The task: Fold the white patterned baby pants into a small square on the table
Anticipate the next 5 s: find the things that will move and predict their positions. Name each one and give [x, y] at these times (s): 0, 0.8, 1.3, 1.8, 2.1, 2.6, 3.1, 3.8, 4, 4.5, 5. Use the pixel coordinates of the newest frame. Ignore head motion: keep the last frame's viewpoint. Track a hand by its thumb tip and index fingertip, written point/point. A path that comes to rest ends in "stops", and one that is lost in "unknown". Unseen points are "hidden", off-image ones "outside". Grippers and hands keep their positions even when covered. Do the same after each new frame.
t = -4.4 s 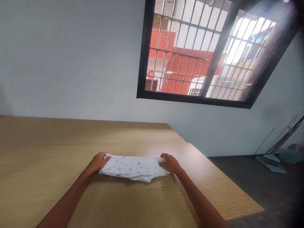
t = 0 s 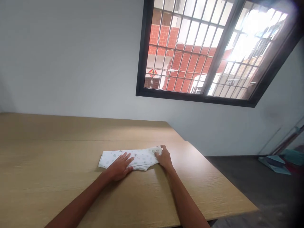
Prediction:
white patterned baby pants: [133, 158] [117, 155] [118, 157] [118, 156] [118, 157] [123, 159] [128, 157] [128, 157] [129, 158] [132, 159] [128, 157]
left hand: [135, 167]/[136, 158] [113, 143]/[118, 144] [113, 152]/[112, 150] [113, 151]/[113, 148] [112, 153]/[110, 150] [118, 156]/[116, 153] [125, 160]/[129, 154] [126, 160]/[128, 153] [126, 159]/[129, 153] [127, 160]/[129, 153] [130, 161]/[131, 158]
right hand: [157, 152]/[160, 147] [113, 163]/[115, 149] [123, 166]/[119, 161] [121, 166]/[120, 160] [117, 165]/[120, 156] [126, 151]/[129, 153] [128, 158]/[129, 151] [127, 155]/[129, 149] [128, 155]/[131, 149] [135, 151]/[140, 146] [129, 153]/[131, 149]

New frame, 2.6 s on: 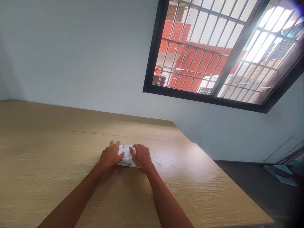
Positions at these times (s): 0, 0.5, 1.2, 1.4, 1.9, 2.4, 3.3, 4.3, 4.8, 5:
white patterned baby pants: [126, 155] [132, 154] [131, 153] [132, 154] [135, 156] [132, 153] [136, 155] [130, 153] [130, 152] [129, 150]
left hand: [122, 152]/[120, 148] [129, 156]/[133, 150] [130, 156]/[132, 150] [130, 156]/[132, 150] [131, 157]/[132, 150] [133, 158]/[135, 155] [133, 158]/[135, 157] [132, 156]/[129, 157] [134, 168]/[133, 151] [131, 171]/[137, 153]
right hand: [131, 147]/[133, 150] [131, 154]/[133, 147] [131, 151]/[132, 146] [132, 151]/[134, 146] [139, 148]/[144, 143] [133, 149]/[134, 145] [142, 148]/[147, 147] [141, 151]/[143, 151] [141, 152]/[142, 147] [140, 151]/[140, 152]

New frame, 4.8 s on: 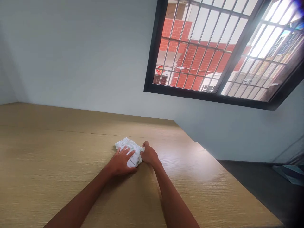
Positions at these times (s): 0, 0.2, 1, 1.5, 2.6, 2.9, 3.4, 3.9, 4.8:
white patterned baby pants: [131, 152] [130, 150] [132, 146] [133, 152] [127, 157] [129, 157] [133, 157] stops
left hand: [136, 168]/[135, 151] [132, 171]/[138, 153] [127, 142]/[126, 143] [127, 148]/[127, 146] [124, 149]/[125, 150] [124, 148]/[126, 146] [134, 153]/[135, 152] [131, 152]/[133, 152] [130, 160]/[133, 147]
right hand: [143, 152]/[143, 147] [141, 151]/[141, 152] [138, 145]/[139, 144] [140, 146]/[141, 150] [128, 154]/[129, 148] [131, 152]/[132, 149] [133, 153]/[133, 150] [133, 149]/[134, 148] [125, 150]/[127, 143]

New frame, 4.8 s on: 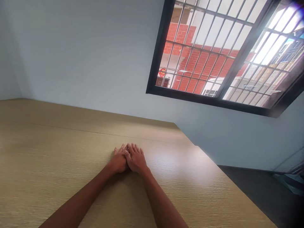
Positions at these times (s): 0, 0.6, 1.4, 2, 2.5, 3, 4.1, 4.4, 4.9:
white patterned baby pants: [132, 158] [132, 159] [136, 156] [133, 156] [131, 156] [132, 157] [132, 157] [131, 158] [131, 168]
left hand: [129, 161]/[133, 148] [129, 155]/[132, 149] [137, 165]/[142, 157] [138, 171]/[138, 148] [136, 163]/[128, 144] [129, 152]/[125, 145] [128, 152]/[129, 150] [127, 151]/[129, 150] [130, 153]/[127, 156]
right hand: [125, 151]/[128, 144] [132, 149]/[134, 145] [122, 154]/[125, 145] [128, 149]/[133, 144] [134, 150]/[140, 144] [138, 148]/[141, 146] [136, 152]/[134, 149] [137, 152]/[135, 151] [136, 153]/[138, 155]

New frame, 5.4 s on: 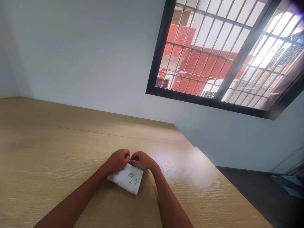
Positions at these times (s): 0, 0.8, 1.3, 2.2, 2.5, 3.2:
left hand: [127, 157]/[126, 160] [126, 156]/[127, 158] [126, 156]/[127, 158] [130, 159]/[130, 158] [126, 163]/[129, 159] [127, 168]/[129, 167]

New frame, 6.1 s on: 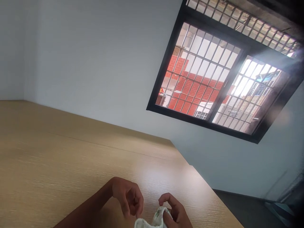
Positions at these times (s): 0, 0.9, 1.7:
white patterned baby pants: hidden [139, 214] [133, 208]
left hand: [124, 221]/[139, 215] [131, 192]/[142, 186] [123, 170]/[126, 169]

